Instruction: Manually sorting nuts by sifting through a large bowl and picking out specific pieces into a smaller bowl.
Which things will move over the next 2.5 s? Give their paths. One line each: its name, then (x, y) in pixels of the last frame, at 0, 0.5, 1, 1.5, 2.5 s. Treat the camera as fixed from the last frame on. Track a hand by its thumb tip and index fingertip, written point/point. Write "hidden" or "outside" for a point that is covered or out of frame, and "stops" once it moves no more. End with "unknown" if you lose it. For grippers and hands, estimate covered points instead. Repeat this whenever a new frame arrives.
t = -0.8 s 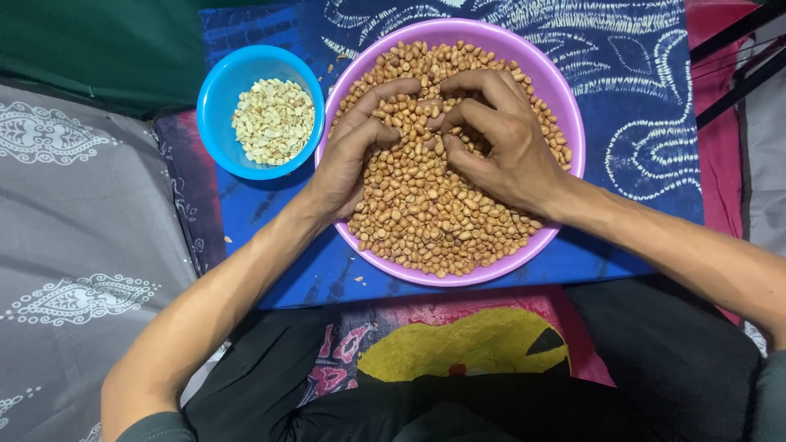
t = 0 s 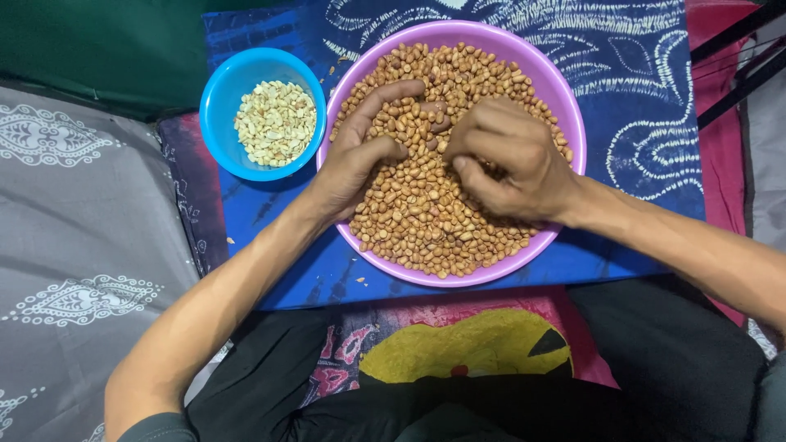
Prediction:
handful of brown peanuts: (405, 124) (407, 122) (401, 123) (392, 127) (374, 140)
left hand: (398, 159)/(419, 89) (392, 135)/(419, 92) (380, 117)/(420, 86) (361, 97)/(429, 89) (350, 99)/(417, 91)
right hand: (458, 156)/(457, 168) (473, 155)/(435, 149) (485, 122)/(451, 117) (414, 220)/(385, 178) (403, 156)/(395, 153)

